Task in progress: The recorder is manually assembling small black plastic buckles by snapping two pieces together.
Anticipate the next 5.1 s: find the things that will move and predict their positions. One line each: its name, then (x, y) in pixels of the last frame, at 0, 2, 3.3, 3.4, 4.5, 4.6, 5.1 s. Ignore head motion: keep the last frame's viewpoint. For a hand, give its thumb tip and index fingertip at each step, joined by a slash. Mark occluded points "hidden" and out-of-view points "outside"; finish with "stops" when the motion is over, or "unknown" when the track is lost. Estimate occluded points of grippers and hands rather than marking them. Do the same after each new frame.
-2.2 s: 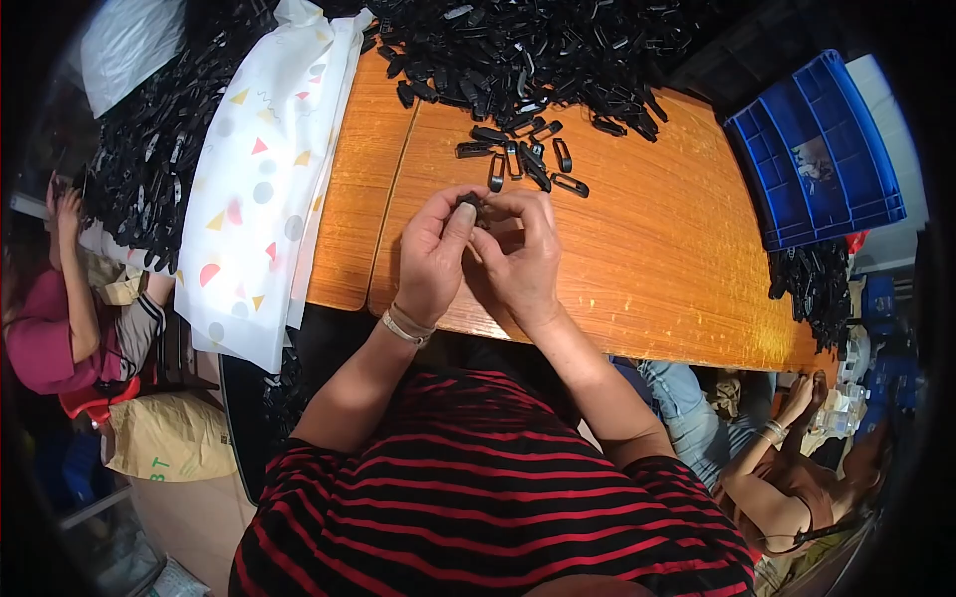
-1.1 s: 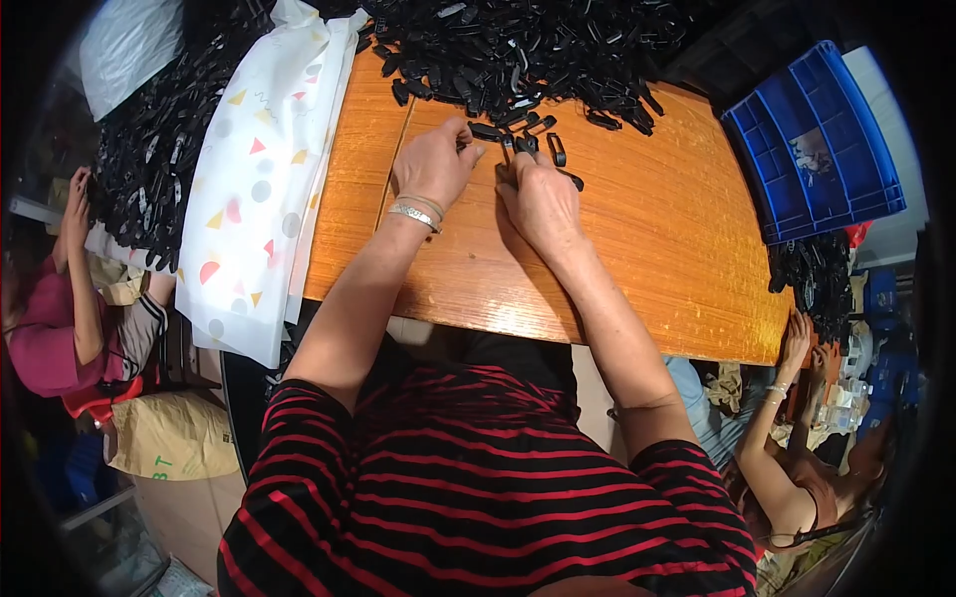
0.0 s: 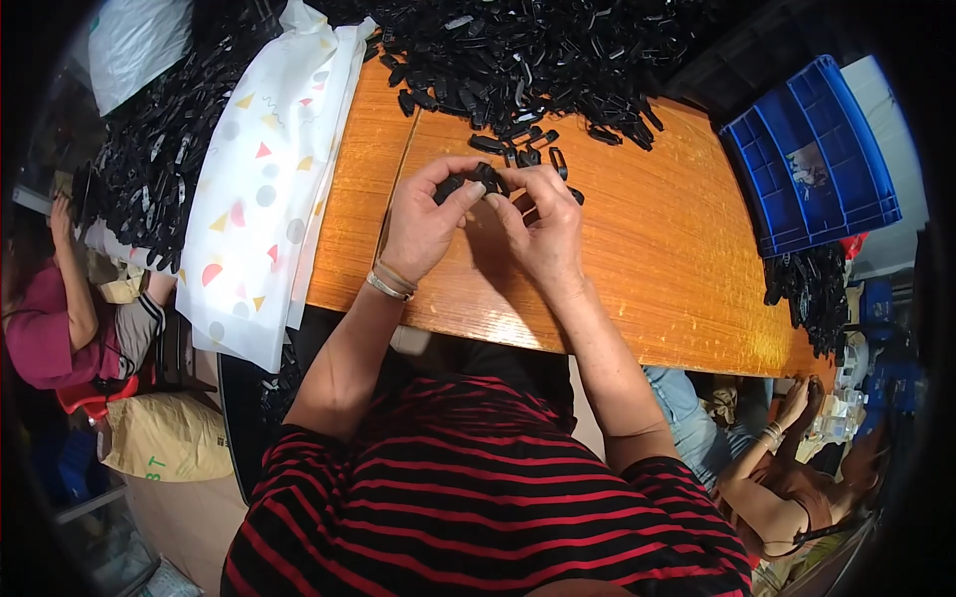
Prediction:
solid black buckle insert: (485, 145) (494, 147) (460, 194) (462, 196) hidden hidden hidden
black buckle frame: (511, 157) (536, 151) (494, 194) (490, 202) hidden hidden hidden
left hand: (480, 187)/(483, 166) (497, 147)/(491, 126) (484, 193)/(493, 174) (477, 194)/(488, 181) (292, 386)/(283, 375) (304, 397)/(295, 389) (474, 178)/(473, 167)
right hand: (496, 197)/(504, 177) (538, 152)/(547, 137) (484, 211)/(504, 169) (471, 223)/(483, 173) (505, 157)/(482, 143) (509, 163)/(491, 151) (500, 188)/(495, 177)

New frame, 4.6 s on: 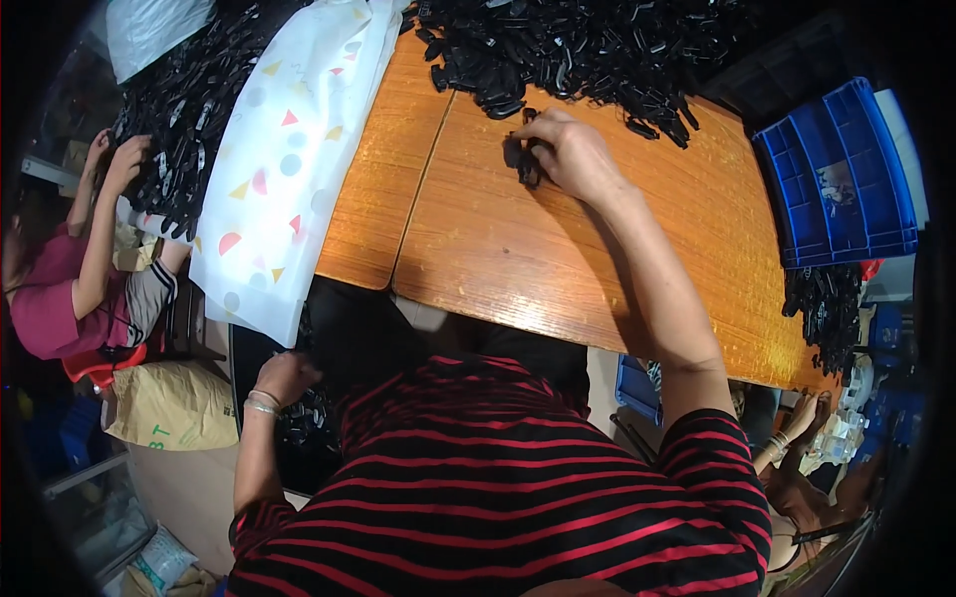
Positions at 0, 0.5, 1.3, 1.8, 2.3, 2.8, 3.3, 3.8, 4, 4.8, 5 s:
solid black buckle insert: hidden (509, 151) (476, 158) (501, 168) (491, 167) (497, 175) (486, 196) hidden hidden hidden hidden
black buckle frame: hidden hidden hidden (515, 171) (505, 181) (511, 181) (492, 201) hidden hidden hidden hidden
black buckle frame: hidden hidden (497, 152) (497, 152) (497, 152) (497, 152) (497, 152) (497, 152) (493, 151) (527, 193) (547, 202)
solid black buckle insert: hidden hidden hidden hidden hidden hidden (503, 111) (503, 111) (508, 110) (489, 138) (491, 135)
left hand: (316, 372)/(307, 364) (507, 159)/(506, 148) (477, 166)/(477, 141) (493, 169)/(500, 157) (489, 174)/(497, 158) (491, 185)/(495, 162) (485, 192)/(500, 188) (479, 107)/(485, 118) (494, 100)/(496, 95) (480, 133)/(475, 123) (485, 137)/(481, 122)
right hand: (542, 147)/(524, 133) (532, 171)/(527, 160) (533, 169)/(527, 158) (522, 173)/(518, 151) (513, 189)/(517, 169) (511, 192)/(516, 173) (484, 217)/(506, 185) (484, 182)/(502, 160) (481, 163)/(500, 148) (512, 199)/(515, 183) (537, 207)/(547, 192)

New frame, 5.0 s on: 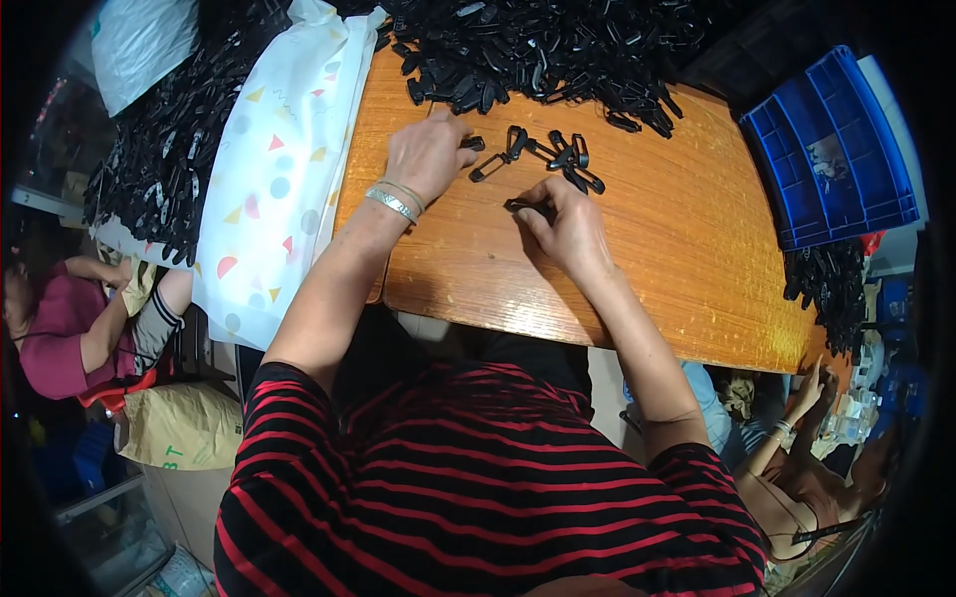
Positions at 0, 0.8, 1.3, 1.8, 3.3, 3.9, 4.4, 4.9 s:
black buckle frame: (526, 206) (499, 164) (485, 204) hidden hidden hidden hidden hidden
solid black buckle insert: (472, 143) (464, 169) (480, 194) hidden hidden hidden hidden hidden
black buckle frame: (487, 167) (487, 167) (487, 167) (487, 167) (528, 227) (541, 212) (516, 221) (493, 231)
solid black buckle insert: hidden hidden hidden hidden (490, 182) (505, 201) (501, 215) (489, 229)
left hand: (467, 145)/(463, 131) (490, 171)/(493, 150) (478, 189)/(497, 190) (351, 313)/(357, 333) (464, 181)/(473, 144) (498, 215)/(498, 196) (499, 228)/(505, 200) (491, 233)/(503, 237)
right hand: (524, 211)/(533, 195) (507, 178)/(513, 155) (480, 216)/(498, 179) (422, 289)/(420, 259) (537, 240)/(537, 223) (539, 231)/(546, 220) (516, 235)/(524, 217) (479, 260)/(493, 229)

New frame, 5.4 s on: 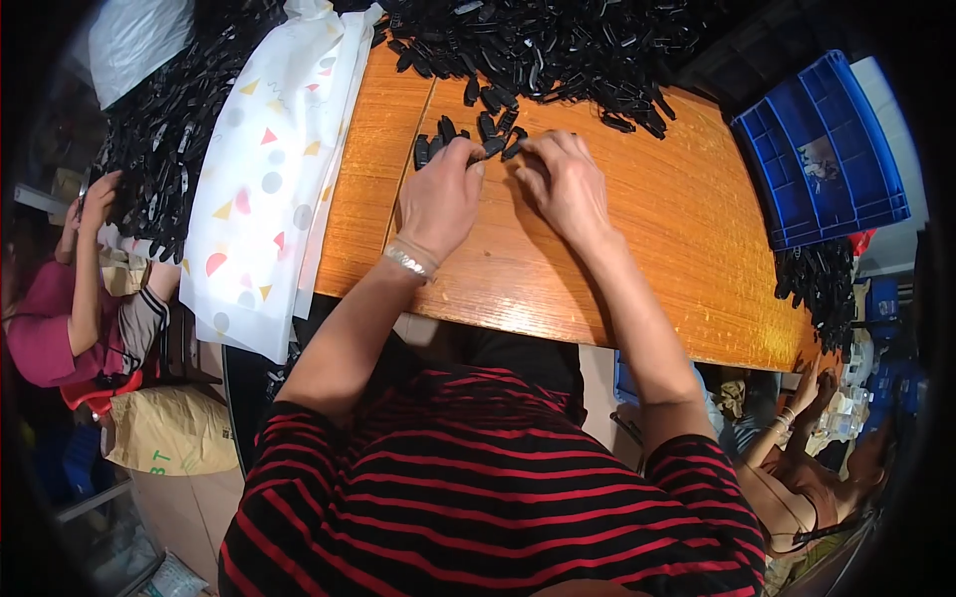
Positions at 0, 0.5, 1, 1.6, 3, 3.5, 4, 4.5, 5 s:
solid black buckle insert: (464, 173) (462, 183) (449, 187) (451, 199) hidden hidden hidden hidden hidden
black buckle frame: hidden hidden hidden (555, 173) (546, 174) (524, 188) (520, 183) (486, 181) (491, 195)
solid black buckle insert: hidden (453, 137) (453, 137) (453, 137) (453, 137) (456, 142) (459, 147) (471, 173) (480, 188)
left hand: (480, 164)/(474, 155) (458, 178)/(451, 172) (456, 192)/(451, 176) (473, 201)/(475, 181) (300, 372)/(289, 370) (456, 156)/(452, 132) (460, 151)/(457, 135) (469, 188)/(472, 163) (481, 206)/(484, 175)
right hand: (522, 172)/(524, 147) (526, 172)/(522, 163) (508, 207)/(505, 192) (492, 210)/(497, 193) (550, 181)/(540, 167) (536, 198)/(542, 187) (518, 204)/(521, 182) (491, 194)/(498, 176) (494, 214)/(500, 189)

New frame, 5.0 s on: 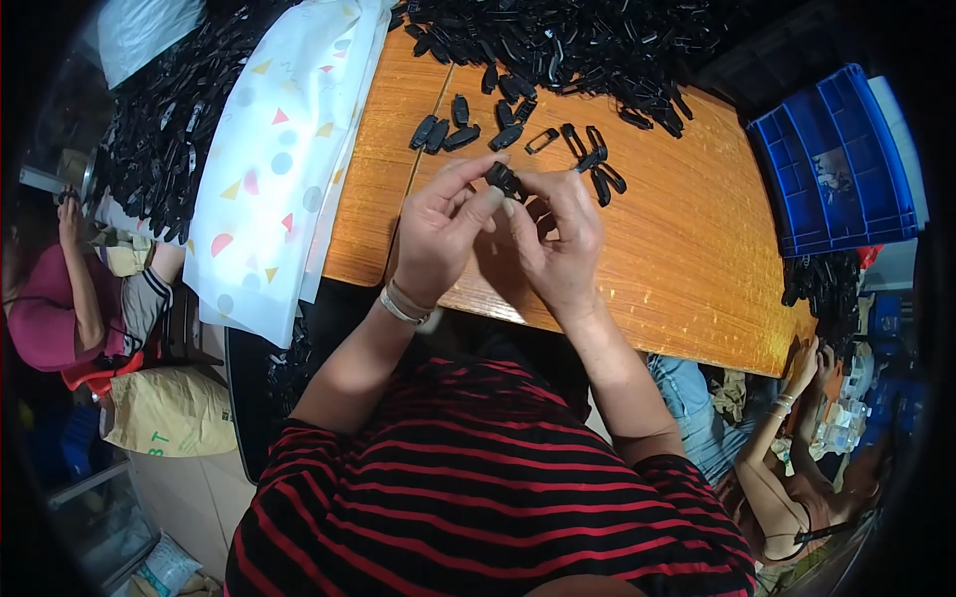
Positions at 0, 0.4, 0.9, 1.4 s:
black buckle frame: (511, 184) (511, 204) hidden hidden
solid black buckle insert: (497, 176) (501, 202) hidden hidden
left hand: (498, 194)/(502, 163) (502, 204)/(515, 190) (480, 169)/(478, 182) (464, 146)/(455, 134)
right hand: (511, 203)/(518, 178) (498, 223)/(524, 179) (504, 207)/(509, 184) (549, 153)/(550, 142)

